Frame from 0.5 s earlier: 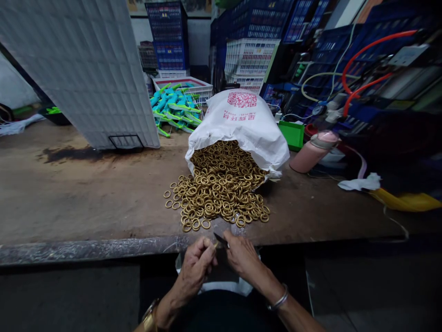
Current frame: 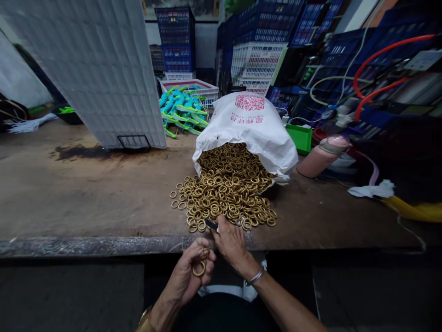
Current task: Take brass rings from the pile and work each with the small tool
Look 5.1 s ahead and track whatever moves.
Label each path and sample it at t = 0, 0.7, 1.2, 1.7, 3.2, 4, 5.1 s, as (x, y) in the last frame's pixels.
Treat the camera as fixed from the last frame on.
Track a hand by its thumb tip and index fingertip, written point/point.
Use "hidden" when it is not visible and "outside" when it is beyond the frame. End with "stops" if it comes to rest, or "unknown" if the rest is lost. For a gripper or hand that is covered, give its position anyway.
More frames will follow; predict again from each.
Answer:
small black-bladed knife: (212, 225) (211, 227) (228, 234) (234, 228) (206, 231) (230, 224) (230, 230)
brass ring: (199, 267) (195, 259) hidden hidden (185, 270) hidden hidden
brass ring: hidden hidden (217, 240) (219, 241) (190, 250) hidden hidden
left hand: (203, 246)/(207, 246) (202, 239)/(202, 239) (217, 243)/(218, 238) (220, 240)/(219, 246) (191, 244)/(194, 253) (206, 232)/(206, 229) (216, 243)/(223, 243)
right hand: (216, 229)/(217, 225) (218, 234)/(213, 227) (222, 234)/(219, 235) (219, 232)/(221, 240) (211, 237)/(206, 229) (220, 223)/(221, 228) (219, 232)/(221, 239)

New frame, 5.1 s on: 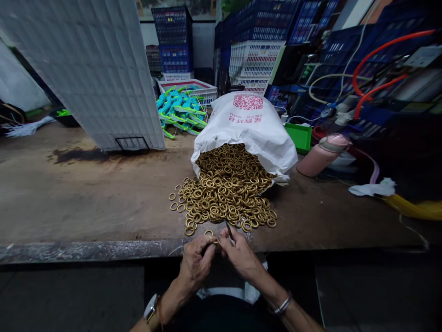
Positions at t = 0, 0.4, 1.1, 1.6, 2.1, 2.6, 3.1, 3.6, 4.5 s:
small black-bladed knife: (230, 232) (230, 233) (232, 244) (221, 249) (226, 238) (219, 251) (209, 233) (215, 235) (228, 233)
brass ring: hidden hidden (208, 261) (206, 264) (204, 267) (203, 266) (189, 276) (194, 266) hidden
brass ring: (215, 242) (216, 244) (217, 241) (213, 246) (211, 248) (208, 249) (190, 270) (194, 261) hidden
left hand: (216, 246)/(223, 246) (220, 248)/(220, 256) (213, 244)/(213, 250) (212, 244)/(210, 248) (209, 249)/(208, 258) (206, 249)/(207, 257) (195, 248)/(196, 257) (200, 240)/(200, 244) (213, 241)/(212, 248)
right hand: (219, 235)/(221, 242) (218, 238)/(222, 243) (224, 243)/(221, 245) (232, 260)/(217, 249) (230, 248)/(224, 246) (228, 260)/(217, 254) (212, 238)/(210, 231) (217, 239)/(214, 236) (219, 233)/(220, 243)

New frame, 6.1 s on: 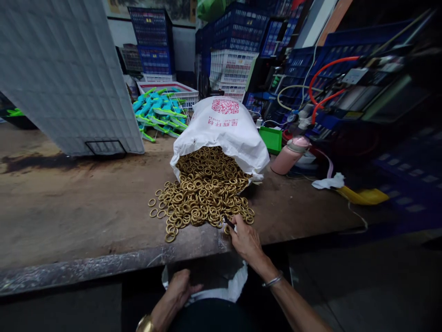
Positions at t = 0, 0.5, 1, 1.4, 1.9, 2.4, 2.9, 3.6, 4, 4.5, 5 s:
small black-bladed knife: (229, 223) (222, 234) (215, 236) (214, 236) (207, 245) (217, 236) (227, 226) (217, 235) (217, 239) (207, 244) (211, 227)
brass ring: (227, 231) (208, 242) (202, 242) (202, 244) (199, 246) (205, 254) (196, 249) hidden hidden hidden (186, 273)
brass ring: hidden (228, 230) (228, 230) (228, 230) (228, 230) (228, 230) (219, 235) (204, 243) (205, 241) (199, 244) (195, 248)
left hand: (196, 264)/(195, 265) (208, 249)/(206, 245) (205, 245)/(205, 252) (199, 243)/(201, 253) (201, 241)/(199, 250) (203, 253)/(203, 263) (195, 244)/(199, 245) (205, 242)/(206, 250) (204, 241)/(202, 252) (201, 239)/(199, 248) (193, 244)/(197, 252)
right hand: (233, 228)/(231, 222) (210, 240)/(213, 242) (204, 237)/(207, 243) (203, 237)/(206, 243) (215, 252)/(206, 249) (226, 244)/(218, 237) (229, 231)/(229, 226) (207, 236)/(210, 243) (206, 236)/(209, 242) (214, 252)/(204, 248) (220, 234)/(212, 226)

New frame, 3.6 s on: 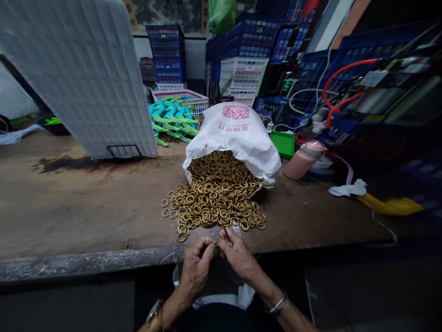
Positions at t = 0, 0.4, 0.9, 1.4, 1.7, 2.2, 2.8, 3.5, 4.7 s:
small black-bladed knife: (228, 237) (228, 241) (218, 246) (222, 229) (214, 221) (214, 221) (231, 214) (226, 224) (216, 237)
brass ring: hidden hidden hidden (198, 271) (194, 266) (195, 261) hidden hidden hidden
brass ring: (215, 243) (216, 242) (211, 245) (207, 248) (199, 248) (197, 253) hidden hidden hidden
brass ring: hidden hidden hidden hidden hidden hidden (214, 223) (213, 231) (210, 233)
left hand: (217, 243)/(217, 251) (215, 242)/(213, 253) (213, 239)/(210, 249) (205, 244)/(209, 252) (198, 240)/(203, 241) (201, 237)/(201, 244) (209, 229)/(209, 223) (210, 235)/(216, 238) (208, 230)/(208, 241)
right hand: (218, 237)/(221, 245) (217, 237)/(220, 244) (225, 254)/(215, 249) (230, 237)/(222, 229) (222, 225)/(216, 216) (224, 224)/(218, 220) (218, 218)/(221, 225) (215, 225)/(219, 232) (226, 246)/(216, 239)

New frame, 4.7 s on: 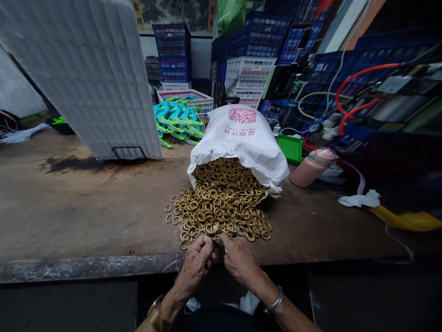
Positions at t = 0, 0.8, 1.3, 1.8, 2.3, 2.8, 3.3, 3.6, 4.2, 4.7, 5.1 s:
small black-bladed knife: (219, 245) (217, 241) (215, 248) (224, 239) (227, 246) (220, 253) (225, 240) (213, 232) (217, 227) (230, 230) (229, 239)
brass ring: hidden (193, 281) hidden hidden hidden hidden (213, 293) (205, 305) (201, 303) hidden hidden
brass ring: hidden (193, 275) hidden hidden hidden hidden hidden (204, 300) (201, 297) hidden hidden
brass ring: (213, 243) (199, 262) hidden hidden hidden hidden hidden hidden hidden hidden hidden
brass ring: hidden hidden hidden hidden (215, 246) (216, 252) (226, 271) (208, 292) (205, 294) hidden hidden
brass ring: hidden hidden hidden hidden hidden hidden hidden hidden hidden (219, 242) (218, 254)
left hand: (211, 240)/(211, 251) (201, 255)/(203, 252) (208, 247)/(207, 252) (215, 243)/(211, 251) (217, 249)/(214, 257) (218, 249)/(214, 255) (225, 270)/(222, 276) (214, 268)/(212, 283) (211, 275)/(214, 275) (211, 247)/(210, 247) (218, 256)/(223, 256)
right hand: (229, 255)/(219, 248) (221, 245)/(220, 242) (216, 254)/(213, 250) (213, 239)/(216, 244) (217, 243)/(218, 252) (231, 264)/(219, 255) (236, 249)/(227, 242) (218, 236)/(216, 229) (218, 231)/(215, 230) (220, 239)/(220, 243) (217, 250)/(219, 254)

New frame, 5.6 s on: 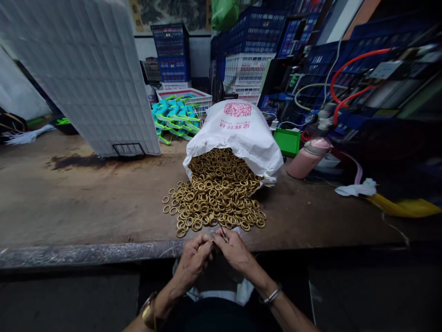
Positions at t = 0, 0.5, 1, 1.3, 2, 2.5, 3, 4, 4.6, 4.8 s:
small black-bladed knife: (224, 234) (227, 241) (219, 240) (219, 226) (222, 223) (223, 228) (221, 230) (216, 237) (212, 217) (211, 214)
brass ring: hidden hidden hidden (196, 273) (194, 259) hidden hidden hidden (191, 269) (190, 268)
brass ring: (213, 240) (214, 242) (214, 251) (203, 253) hidden hidden hidden hidden hidden hidden
brass ring: hidden hidden hidden hidden (216, 226) (214, 240) (210, 237) (207, 245) (197, 252) (195, 254)
left hand: (214, 240)/(212, 251) (210, 241)/(209, 249) (216, 250)/(212, 262) (204, 241)/(207, 253) (202, 236)/(202, 240) (212, 241)/(219, 239) (211, 237)/(210, 246) (207, 245)/(205, 254) (199, 243)/(204, 242) (195, 241)/(199, 247)
right hand: (214, 234)/(216, 244) (219, 238)/(217, 244) (229, 250)/(221, 244) (226, 231)/(219, 222) (219, 224)/(218, 225) (214, 241)/(217, 242) (211, 232)/(215, 239) (226, 246)/(218, 241) (212, 217)/(214, 216) (212, 217)/(214, 217)

